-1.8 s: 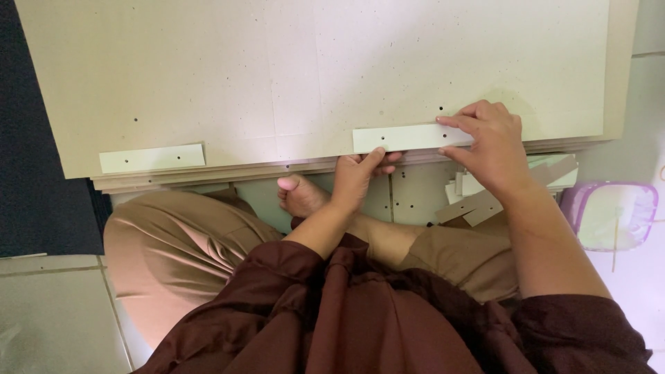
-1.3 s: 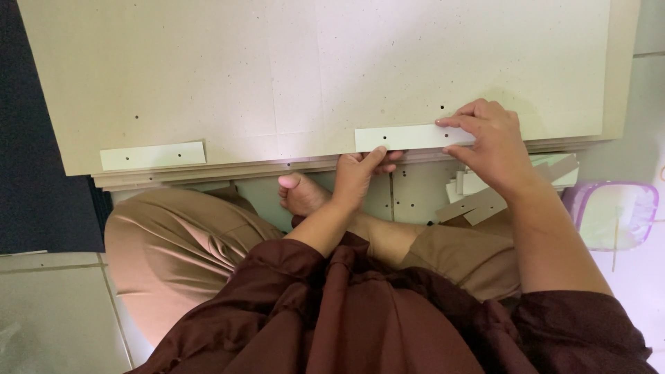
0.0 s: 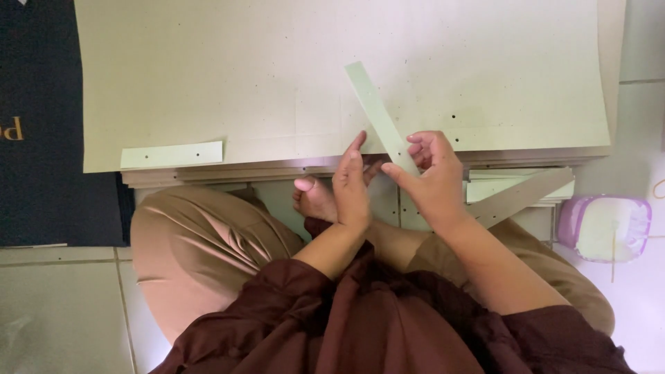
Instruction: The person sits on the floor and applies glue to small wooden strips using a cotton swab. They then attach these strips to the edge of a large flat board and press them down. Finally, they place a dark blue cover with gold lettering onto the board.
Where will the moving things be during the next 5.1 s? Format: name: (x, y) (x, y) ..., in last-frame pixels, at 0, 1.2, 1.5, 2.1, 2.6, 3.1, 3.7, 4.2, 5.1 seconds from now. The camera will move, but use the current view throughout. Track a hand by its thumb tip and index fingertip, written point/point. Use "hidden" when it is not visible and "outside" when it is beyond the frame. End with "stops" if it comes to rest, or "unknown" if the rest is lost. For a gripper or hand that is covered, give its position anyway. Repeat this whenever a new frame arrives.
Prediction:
white cardboard strip with two holes: (382, 121) (368, 159) (393, 117) (428, 138) (423, 140) (422, 143) stops
large navy POLO paper sheet with beige reverse: (341, 75) (351, 75) (336, 74) (352, 61) (348, 75) stops
left hand: (355, 154)/(354, 132) (357, 156)/(380, 158) (340, 161)/(330, 154) (365, 143)/(369, 138) (392, 149)/(397, 143) (390, 156)/(394, 150) (392, 156)/(397, 152) (392, 151)/(398, 153) (393, 149)/(396, 153)
right hand: (385, 167)/(411, 142) (360, 112)/(354, 114) (425, 118)/(422, 87) (472, 128)/(467, 121) (449, 156)/(456, 134) (449, 156)/(454, 134) stops

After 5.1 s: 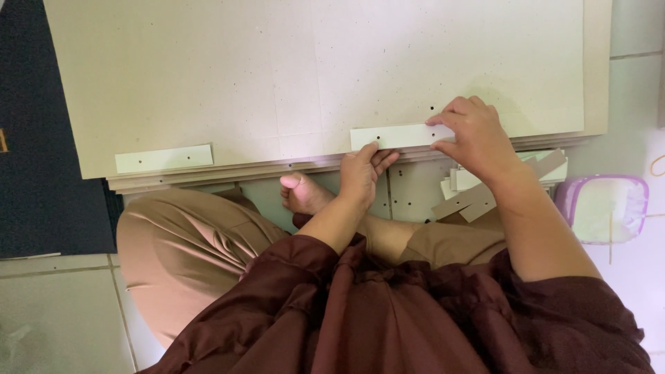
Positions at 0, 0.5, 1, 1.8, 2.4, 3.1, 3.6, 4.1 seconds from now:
left hand: (377, 141)/(381, 145) (377, 141)/(380, 148) (375, 140)/(377, 147) (375, 139)/(375, 146) (369, 136)/(365, 144) (368, 138)/(371, 146) (373, 140)/(372, 149) (351, 158)/(350, 148)
right hand: (434, 145)/(432, 123) (434, 146)/(433, 123) (448, 128)/(454, 121) (453, 123)/(455, 117) (452, 122)/(454, 118) (448, 121)/(453, 118) (410, 171)/(407, 134) (400, 172)/(403, 135)

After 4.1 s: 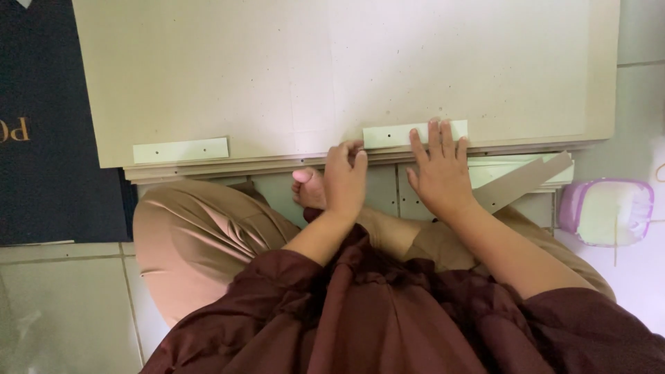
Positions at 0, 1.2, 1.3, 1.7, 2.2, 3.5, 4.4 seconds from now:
left hand: (360, 154)/(359, 145) (362, 132)/(357, 139) (362, 133)/(357, 140) (360, 133)/(356, 140) (363, 132)/(354, 137) (392, 173)/(397, 134) (382, 174)/(397, 135)
right hand: (408, 170)/(412, 134) (411, 169)/(409, 133) (412, 168)/(408, 133) (412, 168)/(408, 133) (375, 174)/(383, 135) (437, 171)/(441, 131) (457, 163)/(454, 129)

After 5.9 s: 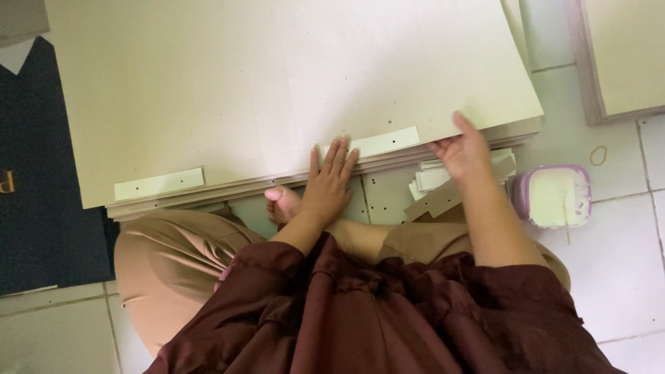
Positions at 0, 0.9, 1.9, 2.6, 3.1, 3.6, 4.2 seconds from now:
white cardboard strip with two holes: (371, 146) (368, 147) (385, 136) (375, 148) hidden hidden hidden
large navy POLO paper sheet with beige reverse: (293, 75) (280, 86) (298, 76) (293, 56) (282, 41) (297, 22) (270, 15)
left hand: (349, 191)/(356, 149) (342, 191)/(354, 153) (184, 166)/(194, 173) (243, 140)/(238, 114) (334, 155)/(329, 135) (272, 84)/(255, 83) (249, 79)/(252, 81)
right hand: (459, 113)/(448, 120) (377, 140)/(377, 150) (401, 130)/(405, 138) (386, 143)/(386, 152) (386, 86)/(397, 64) (406, 81)/(416, 51) (336, 54)/(338, 21)

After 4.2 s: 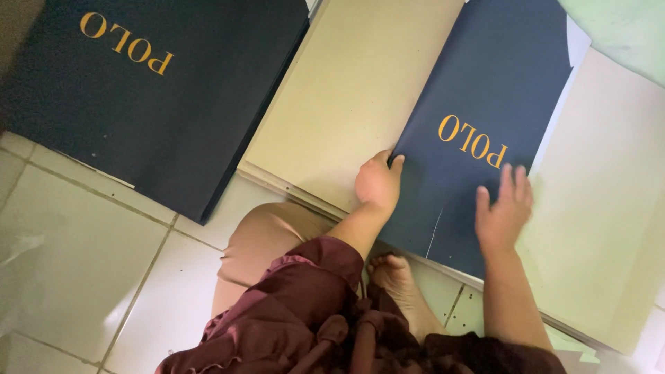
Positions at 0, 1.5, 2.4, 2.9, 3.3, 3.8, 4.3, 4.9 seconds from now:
large navy POLO paper sheet with beige reverse: (476, 139) (466, 132) (461, 120) (463, 134) (473, 139) (482, 138) stops
left hand: (400, 157)/(393, 153) (380, 173)/(388, 137) (373, 170)/(381, 132) (373, 176)/(383, 138) (381, 167)/(385, 141) (409, 97)/(399, 61) (398, 92)/(393, 65) (418, 105)/(406, 58)
right hand: (482, 189)/(507, 167) (416, 47)/(428, 16) (424, 5)/outside (414, 55)/(417, 28) (392, 127)/(396, 105) (399, 126)/(403, 105) (407, 138)/(408, 111) (389, 143)/(399, 114)

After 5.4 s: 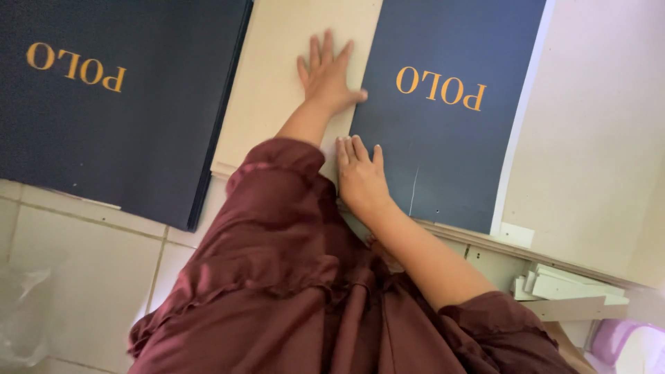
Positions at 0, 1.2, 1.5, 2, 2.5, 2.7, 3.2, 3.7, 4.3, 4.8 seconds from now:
large navy POLO paper sheet with beige reverse: (444, 91) (429, 101) (431, 106) (447, 96) (436, 89) (436, 87) (474, 84) (469, 74) (426, 91) (429, 99)
left hand: (364, 95)/(349, 40) (362, 223)/(364, 157) (341, 206)/(347, 168) (333, 171)/(322, 147) (335, 118)/(337, 116) (337, 116)/(337, 118) (373, 132)/(372, 127) (361, 121)/(361, 123) (354, 124)/(357, 130) (354, 128)/(358, 137)
right hand: (345, 166)/(340, 139) (495, 145)/(507, 145) (510, 189)/(512, 193) (509, 180)/(511, 159) (531, 194)/(484, 181) (513, 195)/(470, 189) (464, 201)/(426, 207) (398, 214)/(370, 228) (292, 227)/(277, 252) (423, 225)/(407, 225)

